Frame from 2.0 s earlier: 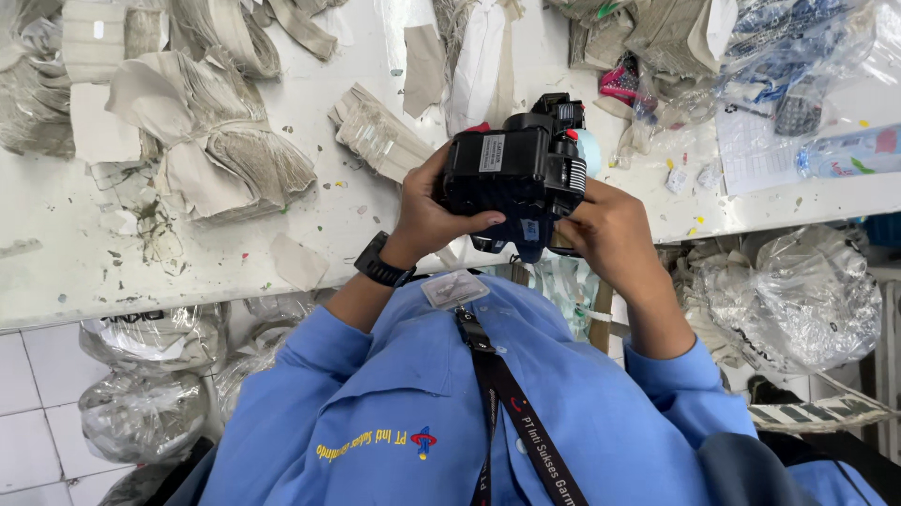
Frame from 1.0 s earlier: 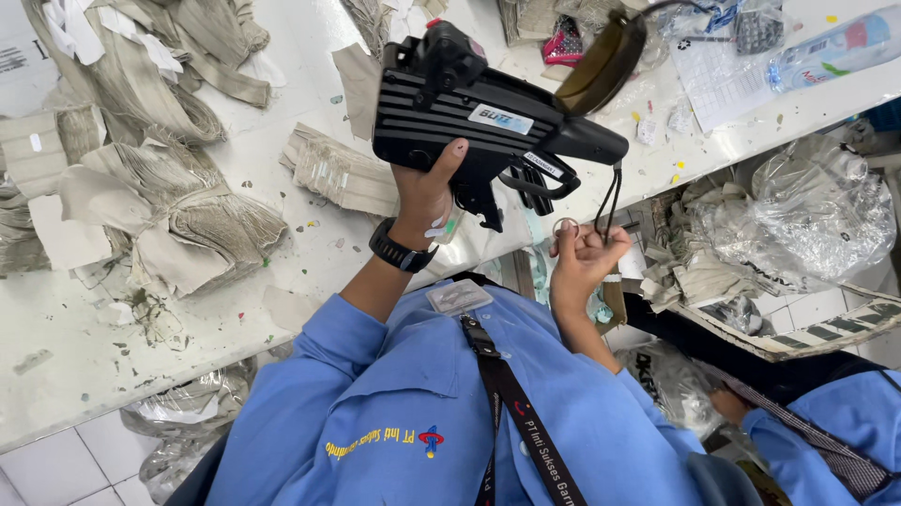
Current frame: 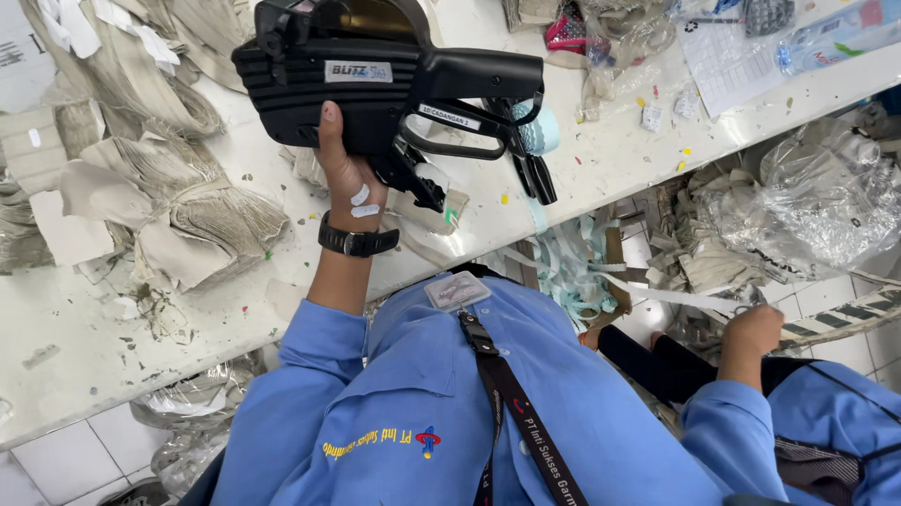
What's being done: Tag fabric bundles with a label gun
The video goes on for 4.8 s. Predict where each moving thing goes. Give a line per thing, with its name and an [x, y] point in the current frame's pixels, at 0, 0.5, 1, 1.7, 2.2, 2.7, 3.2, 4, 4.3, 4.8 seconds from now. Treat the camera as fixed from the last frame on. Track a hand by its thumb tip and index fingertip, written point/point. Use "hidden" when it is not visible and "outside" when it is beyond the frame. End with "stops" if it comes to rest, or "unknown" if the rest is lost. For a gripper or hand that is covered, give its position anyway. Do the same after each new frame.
black Blitz label gun: [369, 87] [503, 138] [510, 138] [483, 136] [478, 148] [456, 139] [531, 165] [621, 93] [572, 71] [572, 71]
white label backing strip: [679, 297] [536, 225] [541, 196] [595, 177] hidden hidden hidden hidden hidden hidden
left hand: [332, 115]/[336, 85] [457, 161]/[471, 144] [442, 186]/[448, 158] [430, 193]/[431, 171] [437, 186]/[425, 164] [417, 175]/[410, 163] [500, 168]/[484, 130] [559, 149]/[556, 126] [544, 138]/[541, 121] [523, 114]/[523, 105]
right hand: [739, 333]/[755, 322] [523, 238]/[547, 182] [547, 200]/[560, 188] [691, 186]/[653, 189] [630, 210]/[619, 221] [587, 288]/[609, 272] [553, 191]/[564, 166] [633, 102]/[643, 107] [611, 74]/[633, 80] outside

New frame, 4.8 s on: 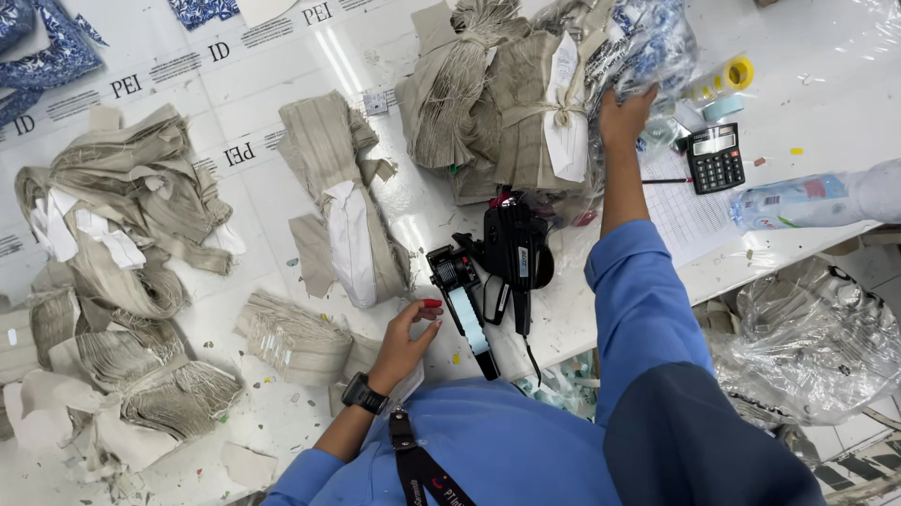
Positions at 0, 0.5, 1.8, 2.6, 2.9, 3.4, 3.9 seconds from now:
large green and white label roll: hidden hidden outside outside outside outside [363, 460]
plastic bag of blue patterned fabric: [645, 49] [632, 58] [588, 125] stops
clear plastic wrapper: hidden hidden [383, 481] outside [318, 497] [379, 489] hidden
left hand: [441, 328]/[443, 316] [451, 310]/[455, 304] [358, 462]/[394, 451] outside/[328, 475] outside/[365, 482] outside [389, 501]/[382, 460]
right hand: [611, 90]/[664, 87] [611, 35]/[652, 43] [368, 467]/[406, 464] outside outside [426, 432]/[432, 459] [556, 417]/[594, 404]

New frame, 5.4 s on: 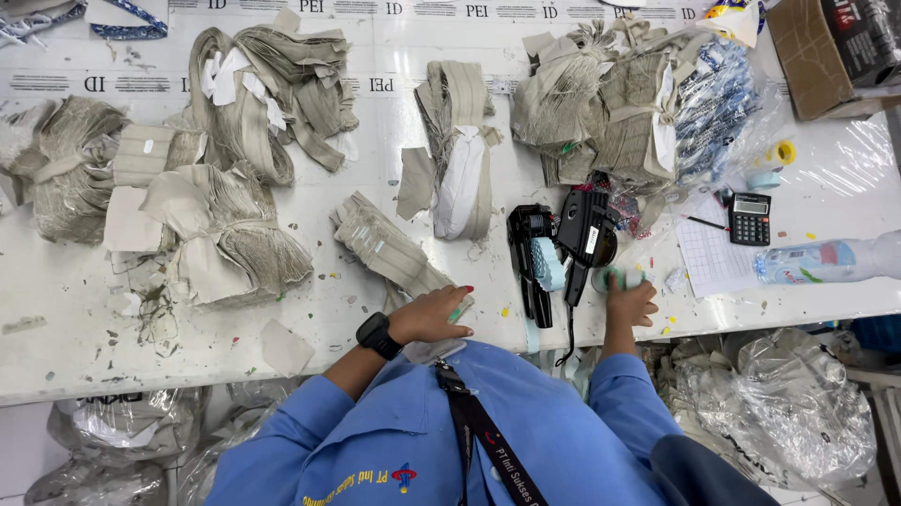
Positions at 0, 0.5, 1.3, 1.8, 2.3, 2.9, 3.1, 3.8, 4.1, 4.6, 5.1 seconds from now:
large green and white label roll: hidden [474, 267] [463, 278] [467, 267] [480, 263] [508, 318] [496, 319] [606, 217] [615, 245] [619, 252] [592, 229]
left hand: [473, 341]/[469, 299] [480, 251]/[499, 249] [462, 303]/[471, 217] [475, 288]/[452, 204] [495, 281]/[470, 205] [529, 353]/[537, 292] [519, 344]/[517, 302] [456, 307]/[455, 287] [441, 288]/[439, 268] [447, 267]/[448, 248] [446, 284]/[446, 265]
right hand: [614, 283]/[641, 292] [479, 283]/[480, 251] [476, 327]/[478, 275] [488, 317]/[505, 280] [509, 275]/[512, 276] [549, 330]/[524, 309] [512, 333]/[503, 311] [615, 228]/[623, 225] [627, 255]/[627, 250] [630, 264]/[634, 259] [603, 237]/[601, 239]

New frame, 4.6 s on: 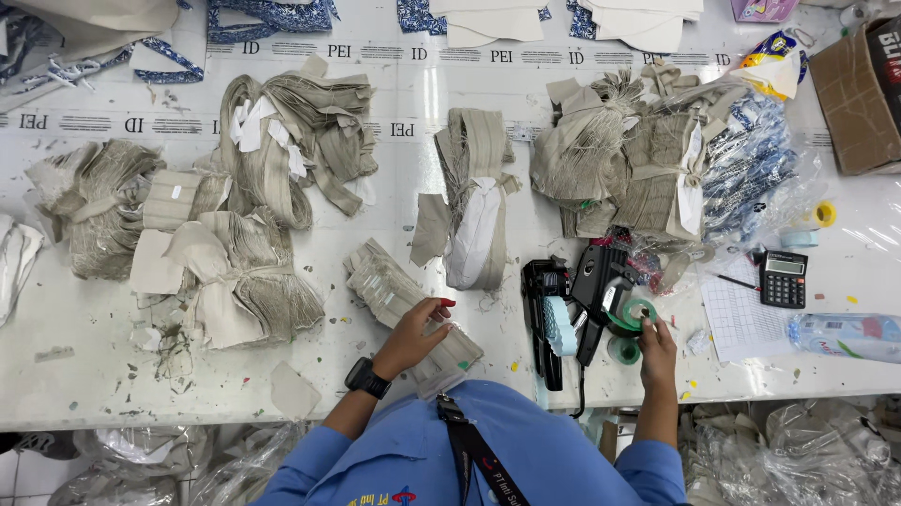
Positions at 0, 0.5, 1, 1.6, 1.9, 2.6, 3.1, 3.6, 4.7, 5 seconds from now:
black Blitz label gun: [600, 285] [600, 285] [600, 285] [608, 297] [538, 300] [476, 287] [463, 266] [471, 278] [425, 279] [483, 287]
large green and white label roll: [636, 312] [608, 287] [598, 277] [621, 324] [547, 344] [487, 426] [628, 389] [528, 435] [479, 380] hidden
left hand: [453, 334]/[455, 313] [451, 348]/[453, 326] [458, 356]/[459, 333] [579, 339]/[585, 296] [487, 369]/[454, 312] [427, 387]/[413, 334] [415, 359]/[404, 305] [424, 360]/[421, 318] [380, 355]/[389, 324] [413, 366]/[390, 295]
right hand: [647, 327]/[652, 320] [620, 296]/[617, 297] [606, 289]/[611, 283] [648, 349]/[648, 316] [569, 363]/[567, 332] [510, 453]/[503, 409] [673, 441]/[665, 361] [570, 470]/[550, 413] [499, 407]/[497, 372] [479, 389]/[486, 322]

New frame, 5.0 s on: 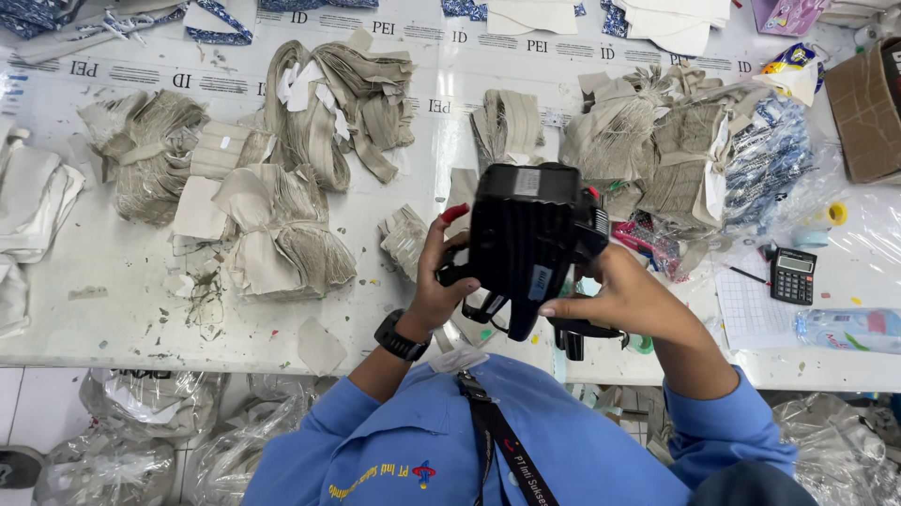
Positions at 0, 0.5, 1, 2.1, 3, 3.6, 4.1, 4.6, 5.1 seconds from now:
black Blitz label gun: [528, 242] [529, 256] [522, 259] [461, 258] [449, 221] [485, 240] [477, 224] [558, 217] [612, 184]
large green and white label roll: hidden hidden hidden [508, 307] hidden hidden hidden [597, 254] [622, 237]
left hand: [479, 289]/[459, 225] [499, 299]/[487, 282] [490, 306]/[495, 283] [368, 209]/[337, 124] [429, 206]/[427, 199] [482, 231]/[477, 219] [446, 210]/[447, 199] [419, 197]/[432, 181] [499, 327]/[494, 299]
right hand: [545, 308]/[554, 249] [538, 299]/[547, 302] [530, 302]/[535, 301] [477, 304]/[487, 298] [506, 245]/[509, 221] [533, 279]/[554, 295] [575, 251]/[516, 255] [647, 264]/[556, 238] [645, 244]/[554, 269]

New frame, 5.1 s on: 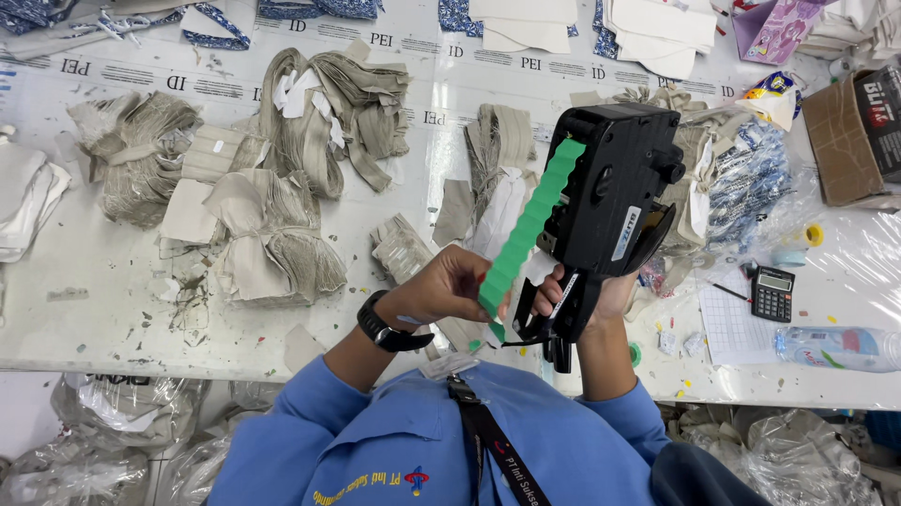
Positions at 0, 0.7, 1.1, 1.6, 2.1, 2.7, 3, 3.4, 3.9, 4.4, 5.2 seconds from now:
black Blitz label gun: [608, 204] [608, 206] [600, 207] [602, 219] [604, 225] [613, 233] [623, 248] [639, 233] [629, 234] [591, 264] [456, 388]
large green and white label roll: [617, 255] [644, 237] [638, 237] [635, 250] [636, 255] hidden hidden hidden [656, 280] [632, 300] [495, 416]
left hand: [501, 340]/[496, 312] [536, 239]/[525, 242] [534, 234]/[513, 233] [542, 243]/[533, 239] [539, 252]/[533, 231] [551, 269]/[539, 241] [547, 285]/[538, 260] [512, 295]/[505, 270] [560, 320]/[540, 284] [502, 364]/[489, 363] [348, 297]/[441, 279]
right hand: [639, 263]/[551, 284] [615, 250]/[543, 270] [620, 265]/[545, 286] [621, 282]/[549, 306] [620, 287]/[543, 300] [607, 281]/[532, 291] [622, 301]/[542, 311] [641, 299]/[572, 317] [650, 302]/[562, 293] [637, 330]/[544, 332] [481, 433]/[496, 420]

